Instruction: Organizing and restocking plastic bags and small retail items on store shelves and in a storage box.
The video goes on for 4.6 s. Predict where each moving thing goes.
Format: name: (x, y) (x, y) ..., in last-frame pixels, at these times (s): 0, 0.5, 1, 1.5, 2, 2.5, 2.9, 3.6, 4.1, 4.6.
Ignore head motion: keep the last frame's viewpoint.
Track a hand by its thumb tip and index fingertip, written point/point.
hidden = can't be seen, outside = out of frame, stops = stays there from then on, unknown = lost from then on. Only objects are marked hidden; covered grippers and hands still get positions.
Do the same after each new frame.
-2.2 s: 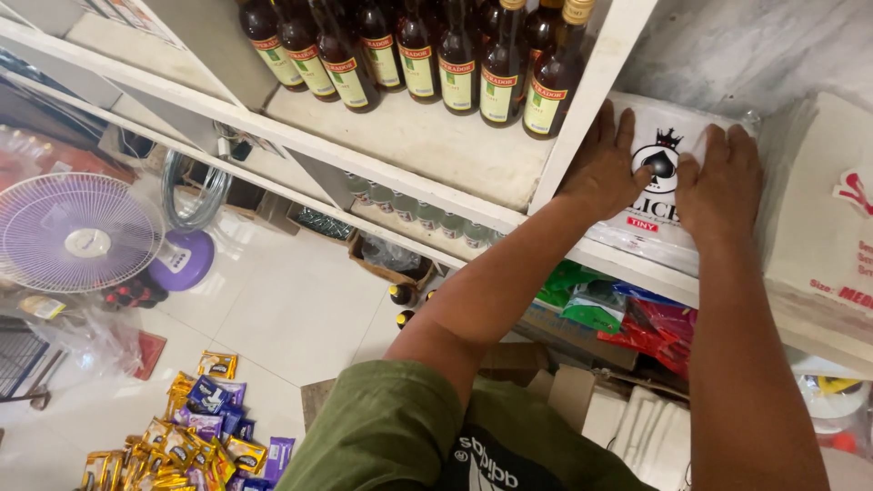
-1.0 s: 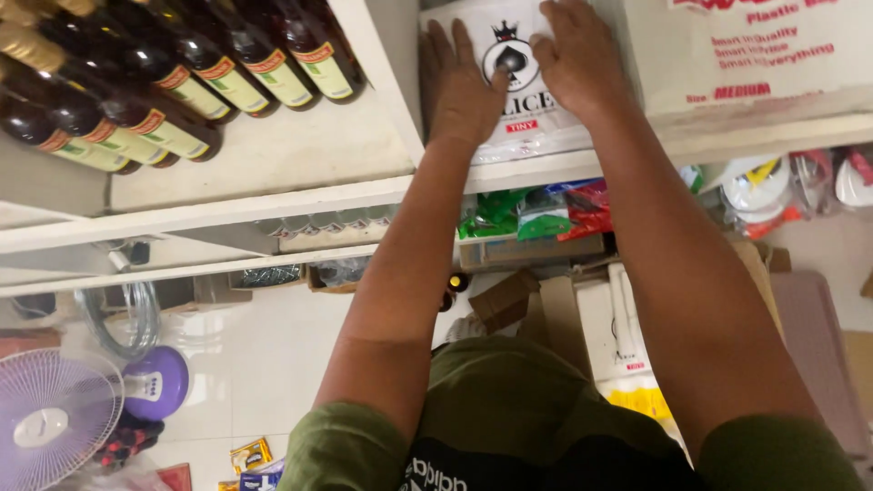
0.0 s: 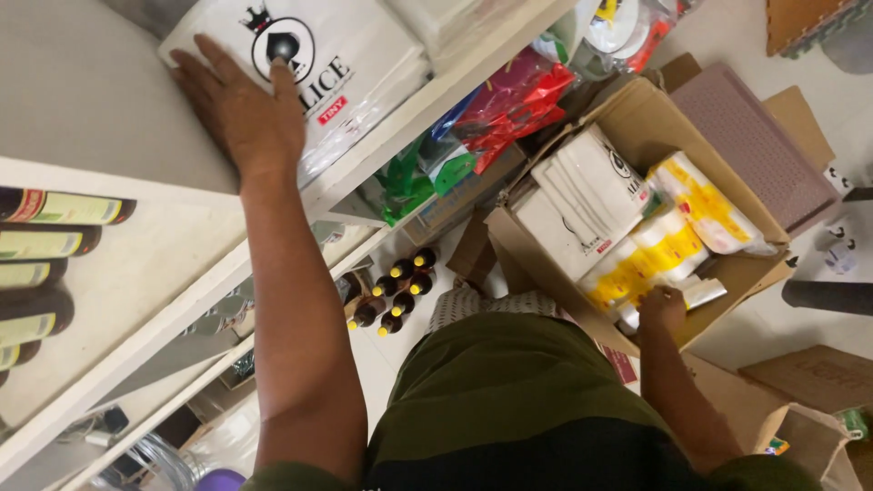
short white bag roll with yellow label: (641, 312) (623, 305) (644, 269) (618, 282) (618, 282) (618, 282) (644, 297) (701, 424) (616, 293) (616, 293)
flat white and yellow plastic bag pack: (707, 206) (707, 206) (707, 206) (707, 206) (707, 206) (707, 206) (707, 206) (707, 206) (703, 228) (640, 174)
pack of white rolls with yellow labels: (644, 263) (644, 263) (644, 263) (644, 263) (644, 263) (660, 270) (680, 264) stops
left hand: (278, 64)/(189, 38) (281, 65)/(193, 36) (287, 73)/(198, 44) (292, 80)/(207, 53) (292, 80)/(204, 51) (284, 81)/(199, 52) (288, 82)/(201, 53) (292, 76)/(202, 47) (284, 87)/(199, 55) (280, 85)/(197, 56)
right hand: (658, 284)/(658, 284) (620, 297)/(636, 299) (640, 273)/(640, 267) (631, 308)/(636, 313) (635, 310)/(638, 306) (625, 259)/(647, 265) (658, 304)/(658, 287) (682, 423)/(689, 385) (677, 269)/(716, 239) (613, 214)/(619, 198)

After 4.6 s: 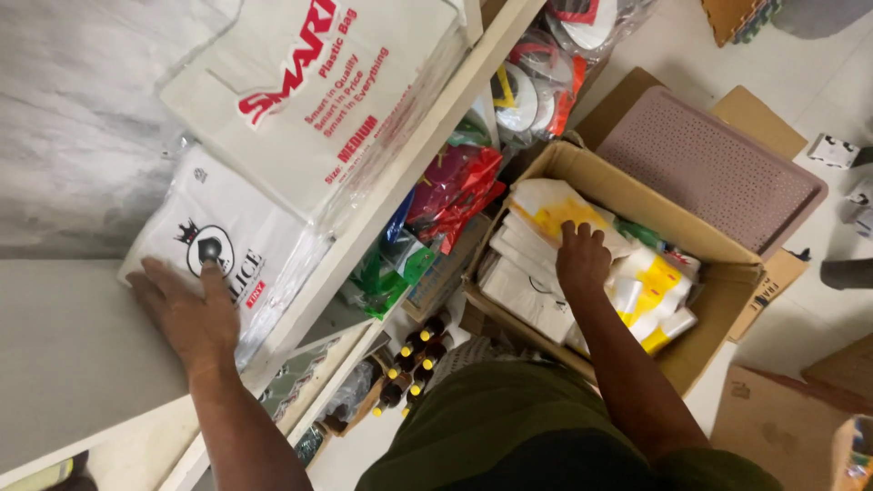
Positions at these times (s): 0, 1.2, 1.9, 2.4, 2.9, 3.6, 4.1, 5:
flat white and yellow plastic bag pack: (566, 218) (603, 235) stops
green-edged clear packet: (638, 236) (632, 252) (601, 237) (571, 203) stops
single blue and white packet: hidden hidden (643, 259) (656, 258) (566, 247) (558, 252) stops
rubber-banded bundle of blue packets: hidden hidden hidden hidden (644, 242) (652, 226) (630, 240) (696, 283)
left hand: (212, 265)/(143, 265) (201, 265)/(139, 262) (201, 263)/(139, 261) (203, 269)/(135, 260) (631, 291)/(637, 278) (617, 315)/(612, 290) (607, 315)/(604, 290) (664, 300)/(652, 281)
right hand: (574, 245)/(574, 229) (633, 273)/(655, 272) (594, 269)/(613, 251) (630, 268)/(649, 270) (574, 298)/(589, 284) (611, 252)/(627, 239) (607, 251)/(623, 262) (711, 323)/(680, 300)

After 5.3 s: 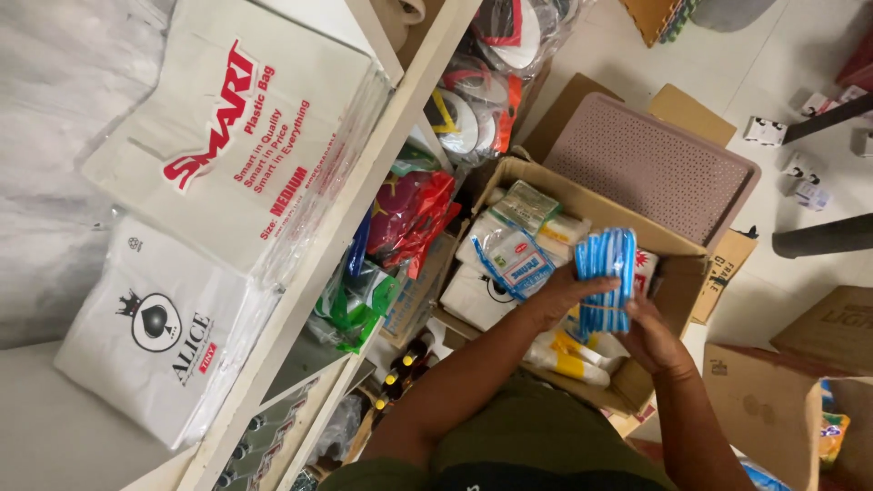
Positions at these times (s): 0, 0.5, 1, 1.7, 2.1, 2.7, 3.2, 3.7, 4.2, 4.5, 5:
rubber-banded bundle of blue packets: (606, 281) (605, 260) (621, 257) (653, 268) (708, 321) (824, 422) (780, 425) (759, 407) (774, 383) (762, 356) (605, 259)
red and white Patok sa Tibay pack: (642, 271) (642, 271) (642, 271) (642, 271) (642, 271) (642, 271) (642, 271) (664, 291) (729, 264) (725, 214) (544, 206)
left hand: (616, 285)/(616, 264) (603, 286)/(600, 244) (617, 276)/(607, 234) (634, 242)/(651, 245) (696, 291)/(704, 296) (759, 282)/(760, 270) (609, 288)/(608, 290) (634, 292)/(619, 291) (672, 277)/(661, 250) (650, 223)/(645, 204) (507, 209)/(516, 212)
right hand: (628, 305)/(608, 281) (605, 294)/(602, 275) (625, 287)/(612, 260) (614, 287)/(663, 287) (665, 332)/(712, 339) (746, 421)/(757, 391) (715, 444)/(719, 417) (692, 435)/(712, 415) (705, 412)/(730, 394) (700, 389)/(729, 370) (580, 304)/(604, 285)

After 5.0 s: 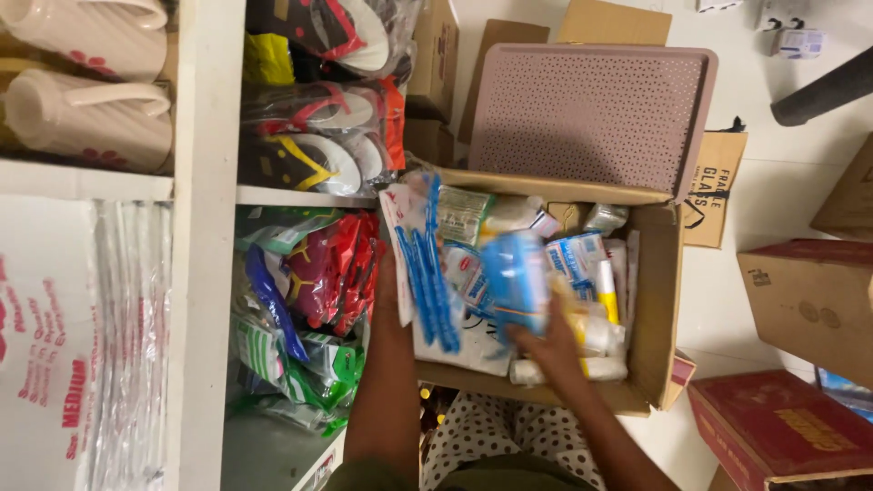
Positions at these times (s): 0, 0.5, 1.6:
rubber-banded bundle of blue packets: (516, 282) (547, 258) (547, 258)
red and white Patok sa Tibay pack: (420, 262) (423, 273) (383, 336)
small clear-wrapped white packet: (604, 218) (589, 207) (666, 257)
left hand: (414, 247)/(426, 243) (410, 257)/(407, 244) (419, 266)/(407, 242)
right hand: (518, 328)/(539, 292) (571, 228)/(565, 215) (668, 270)/(677, 256)

